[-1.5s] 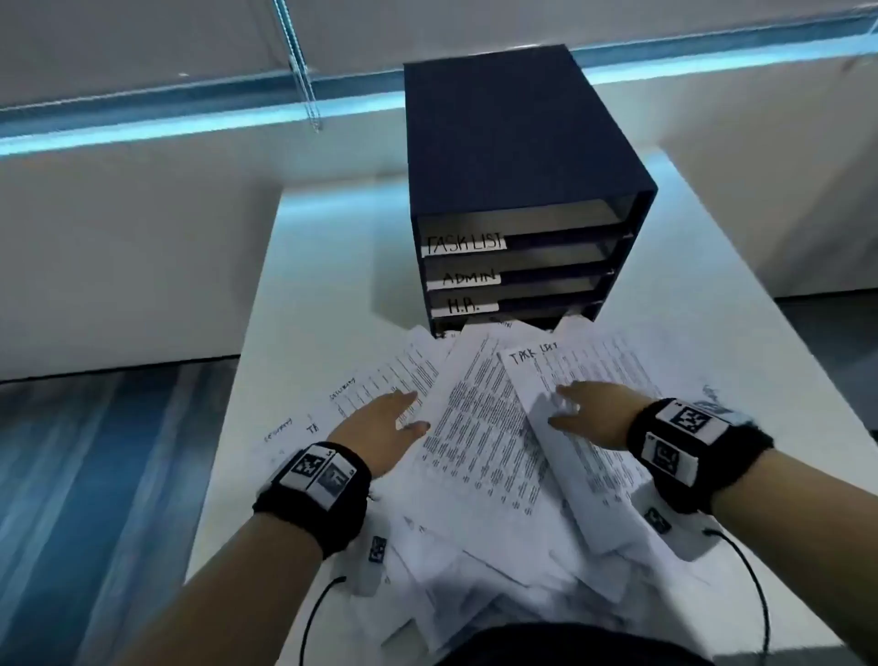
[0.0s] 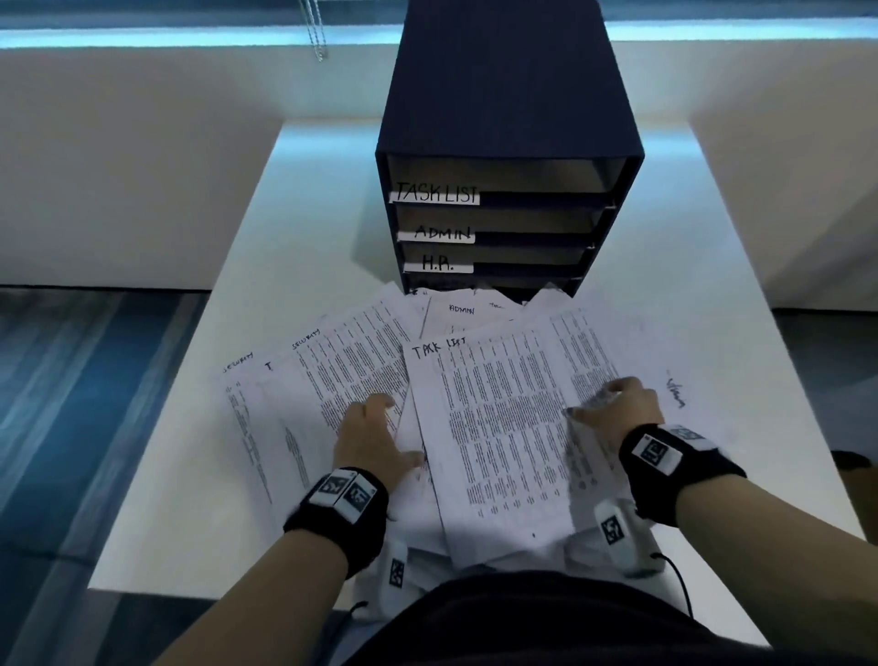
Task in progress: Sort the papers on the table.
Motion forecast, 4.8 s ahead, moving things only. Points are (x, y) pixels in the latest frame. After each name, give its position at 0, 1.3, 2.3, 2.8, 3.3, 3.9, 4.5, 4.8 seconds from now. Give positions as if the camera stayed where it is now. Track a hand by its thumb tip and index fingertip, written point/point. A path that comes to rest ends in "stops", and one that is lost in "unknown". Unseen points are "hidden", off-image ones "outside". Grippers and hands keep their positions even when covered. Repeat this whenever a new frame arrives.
stack of TASK LIST sheets: (497, 433) (579, 420) (531, 444) (513, 424) (539, 427) (538, 427) (546, 425) (539, 424)
printed sheet headed Security: (359, 384) (383, 400) (383, 400) (383, 400) (383, 400) (384, 401) (395, 408) (435, 426)
left hand: (421, 452)/(394, 408) (474, 420)/(473, 397) (465, 430)/(449, 425) (450, 427)/(441, 408) (440, 441)/(459, 427) (343, 433)/(309, 435) (328, 436)/(319, 415) (405, 442)/(414, 452)
right hand: (566, 409)/(604, 393) (653, 397)/(657, 404) (592, 408)/(610, 422) (573, 416)/(586, 422) (607, 418)/(609, 413) stops

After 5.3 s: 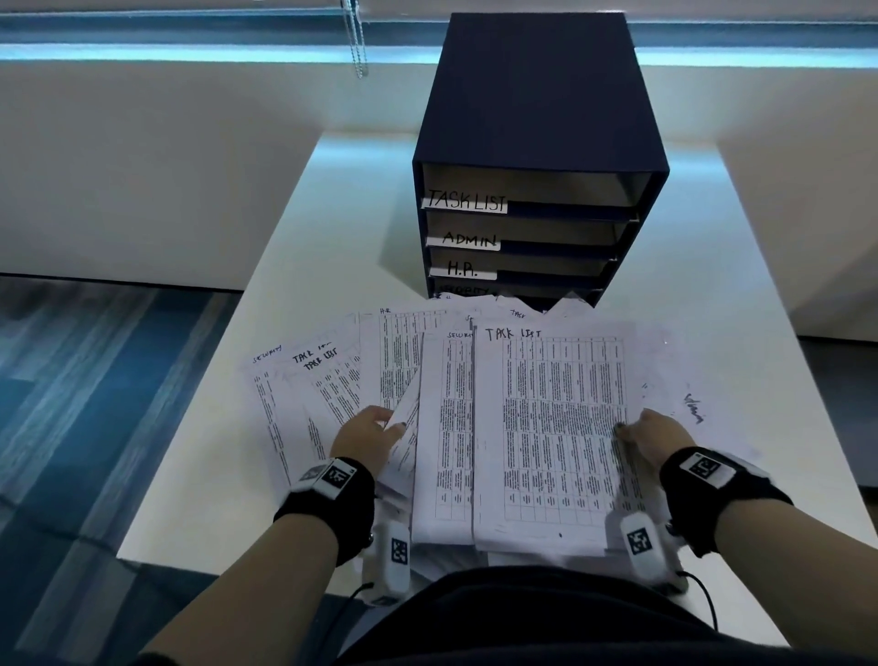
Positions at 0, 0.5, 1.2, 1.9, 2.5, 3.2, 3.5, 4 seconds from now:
stack of TASK LIST sheets: (556, 430) (556, 428) (553, 430) (554, 431) (556, 431) (560, 431) (565, 424) (571, 418)
printed sheet with small H.R. heading: (392, 357) (392, 357) (401, 392) (402, 396) (396, 403) (355, 364) (307, 317) (436, 397)
left hand: (400, 422)/(392, 411) (379, 441)/(387, 428) (375, 423)/(360, 403) (389, 424)/(362, 400) (363, 416)/(336, 405) (273, 377)/(271, 361) (234, 354)/(221, 334) (388, 418)/(369, 381)
right hand: (618, 433)/(628, 430) (620, 429)/(629, 420) (618, 430)/(624, 423) (619, 428)/(635, 436) (619, 430)/(621, 427) (622, 428)/(636, 432) (629, 425)/(648, 438) (622, 430)/(637, 431)

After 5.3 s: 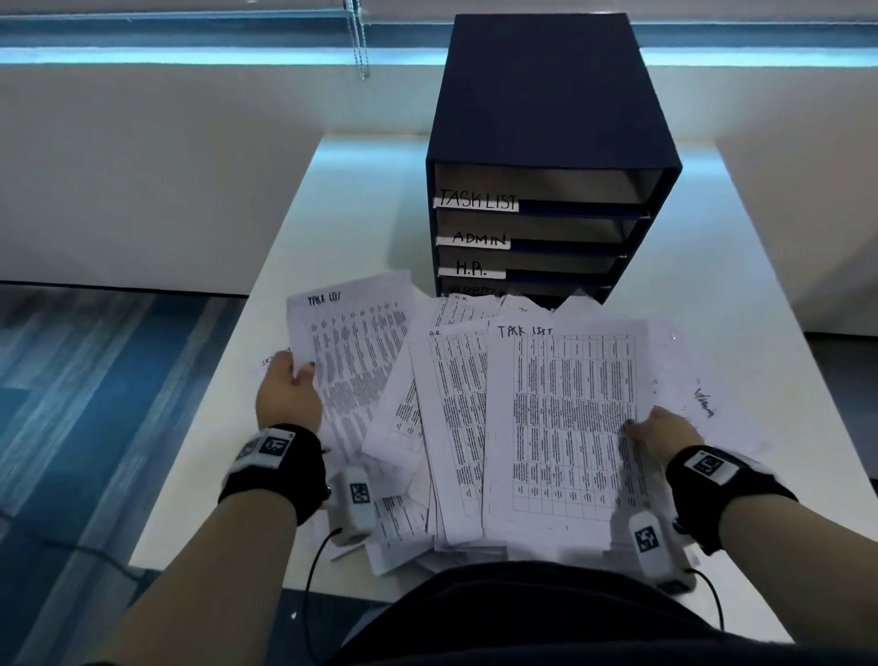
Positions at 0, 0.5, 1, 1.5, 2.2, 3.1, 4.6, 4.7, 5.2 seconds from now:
stack of TASK LIST sheets: (569, 426) (555, 414) (564, 366) (555, 411) (541, 433) stops
printed sheet with bold TASK LIST heading: (359, 368) (318, 240) (452, 371) (480, 412) (539, 433) stops
left hand: (304, 362)/(309, 377) (218, 228)/(222, 228) (367, 325)/(368, 320) (398, 376)/(405, 362) (397, 407)/(401, 395) (379, 404)/(324, 393) (371, 399)/(380, 410) (360, 403)/(341, 395) (359, 408)/(296, 382)
right hand: (627, 423)/(644, 434) (621, 401)/(623, 394) (562, 373)/(552, 363) (546, 396)/(546, 390) (605, 422)/(614, 420) (606, 423)/(617, 425) (605, 424)/(613, 427) (606, 424)/(616, 424) (605, 423)/(617, 431)

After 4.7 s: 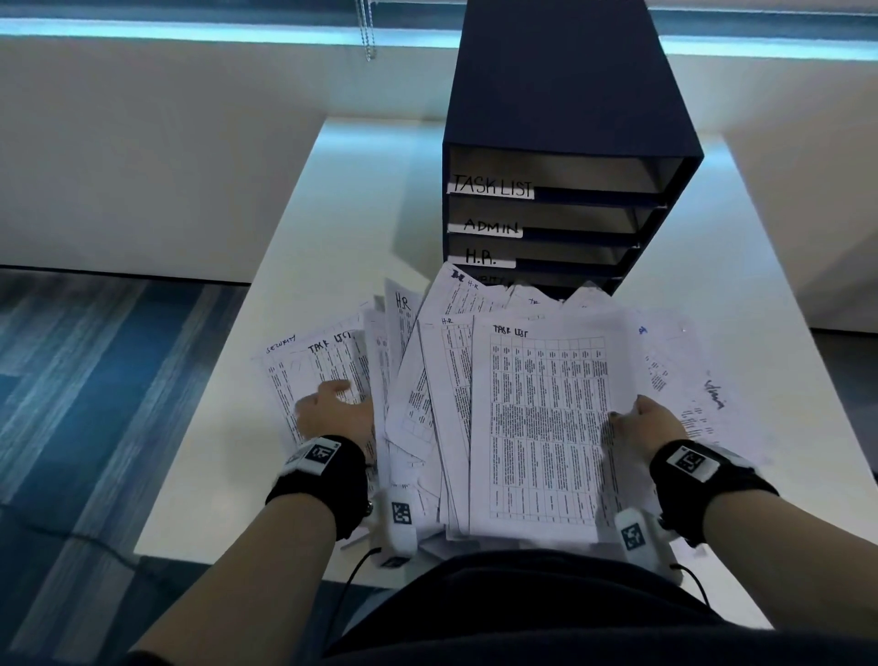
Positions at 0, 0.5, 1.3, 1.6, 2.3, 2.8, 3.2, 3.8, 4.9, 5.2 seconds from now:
stack of TASK LIST sheets: (549, 423) (549, 423) (552, 422) (550, 422) (572, 369) (493, 394) (531, 420) stops
printed sheet with bold TASK LIST heading: (547, 423) (549, 423) (550, 422) (549, 423) (569, 369) hidden hidden hidden hidden hidden
printed sheet headed TASK LIST: (333, 368) (331, 375) (333, 345) (270, 256) (465, 381) (488, 398) (527, 415) stops
left hand: (370, 393)/(350, 384) (369, 398)/(304, 371) (299, 373)/(296, 347) (211, 284)/(193, 239) (371, 348)/(374, 342) (414, 390)/(415, 375) (361, 386)/(337, 381) (376, 390)/(361, 390) (390, 375)/(412, 382) (401, 387)/(396, 378)
right hand: (616, 416)/(627, 416) (615, 416)/(627, 423) (614, 414)/(625, 424) (616, 415)/(628, 423) (579, 372)/(570, 348) (545, 392)/(558, 385) (595, 410)/(604, 407) (597, 407)/(615, 415) stops

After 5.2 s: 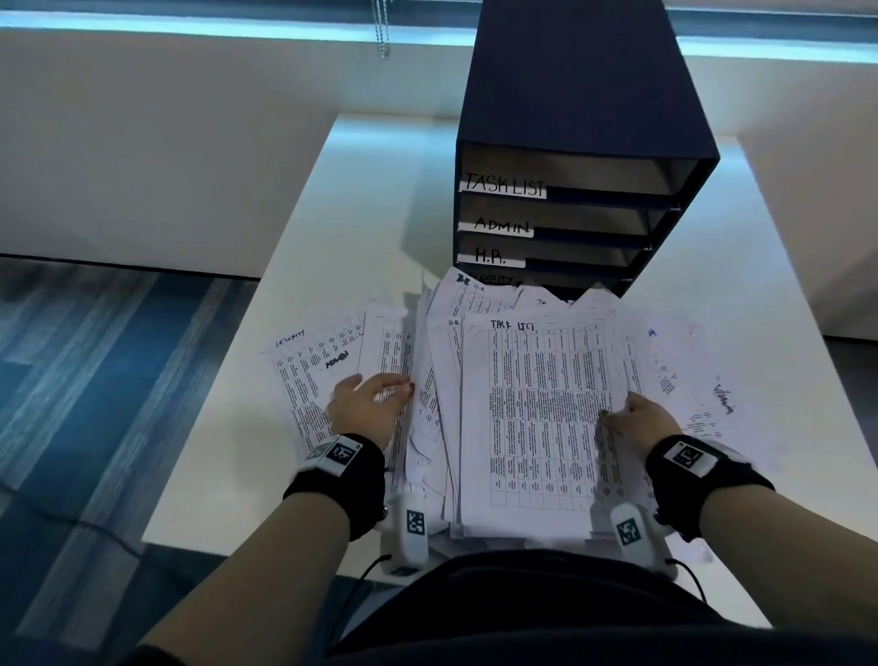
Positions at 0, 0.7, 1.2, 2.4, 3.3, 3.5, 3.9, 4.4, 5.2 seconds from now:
stack of TASK LIST sheets: (540, 422) (541, 421) (543, 420) (542, 420) (543, 421) (543, 420) (541, 420) (542, 421) (555, 441)
printed sheet headed TASK LIST: (539, 419) (540, 418) (542, 417) (541, 418) (541, 419) (541, 419) (540, 419) (541, 420) (552, 441)
printed sheet with bold HR heading: hidden (377, 359) (332, 357) (428, 372) (353, 370) (358, 367) (368, 357) (353, 362) hidden
printed sheet headed ADMIN: (339, 371) (339, 371) (339, 371) (339, 371) (339, 371) (329, 378) (334, 378) (333, 316) (268, 296)
left hand: (410, 384)/(405, 375) (385, 377)/(391, 389) (322, 388)/(313, 376) (417, 380)/(420, 370) (352, 416)/(346, 409) (363, 393)/(337, 363) (356, 416)/(345, 420) (295, 340)/(303, 346) (456, 399)/(479, 398)

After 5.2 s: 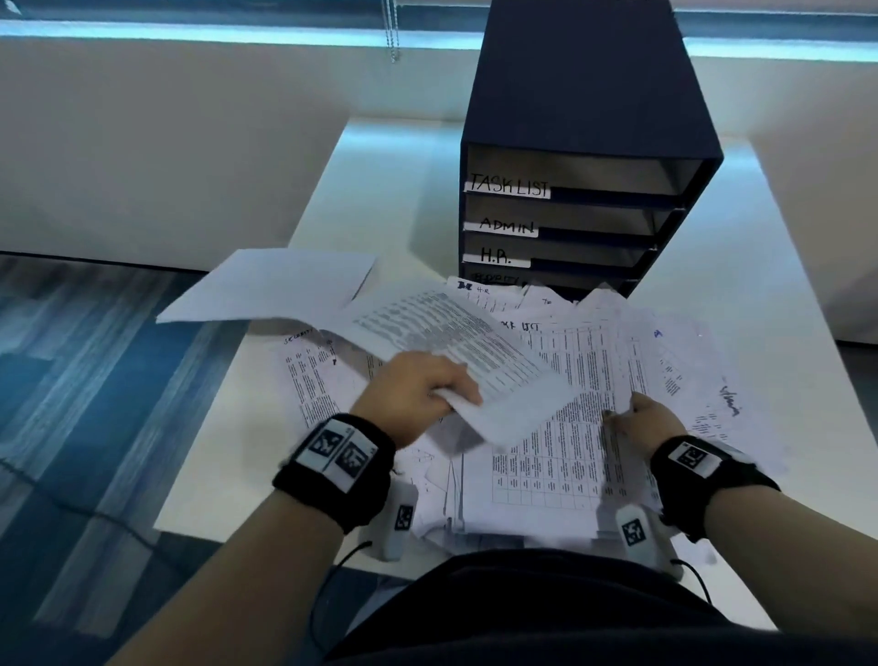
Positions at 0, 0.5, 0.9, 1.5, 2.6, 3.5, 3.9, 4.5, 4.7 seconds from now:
stack of TASK LIST sheets: (556, 439) (568, 433) (566, 435) (555, 423) (580, 416) (564, 417) (543, 421) (518, 403) (501, 391)
printed sheet headed TASK LIST: (553, 439) (566, 433) (565, 435) (553, 421) (579, 415) (562, 414) (543, 417) (519, 399) (502, 387)
printed sheet headed ADMIN: (272, 288) (273, 345) (267, 345) (264, 338) (463, 398) (368, 395) (371, 387) (368, 360) (368, 360)
printed table sheets with red lettering: (446, 354) (451, 378) (445, 395) (410, 386) (489, 508) (403, 502) stops
left hand: (456, 395)/(478, 394) (480, 463)/(489, 453) (383, 370)/(387, 372) (310, 367)/(294, 378) (395, 359)/(412, 355) (291, 394)/(320, 366) (402, 408)/(392, 375) (397, 348)/(404, 357) (439, 360)/(435, 358)
right hand: (612, 414)/(628, 413) (608, 414)/(628, 421) (604, 413)/(622, 418) (604, 415)/(618, 421) (605, 415)/(624, 417) (623, 419)/(624, 404) (614, 415)/(618, 409) (586, 405)/(588, 392) (571, 392)/(566, 387)

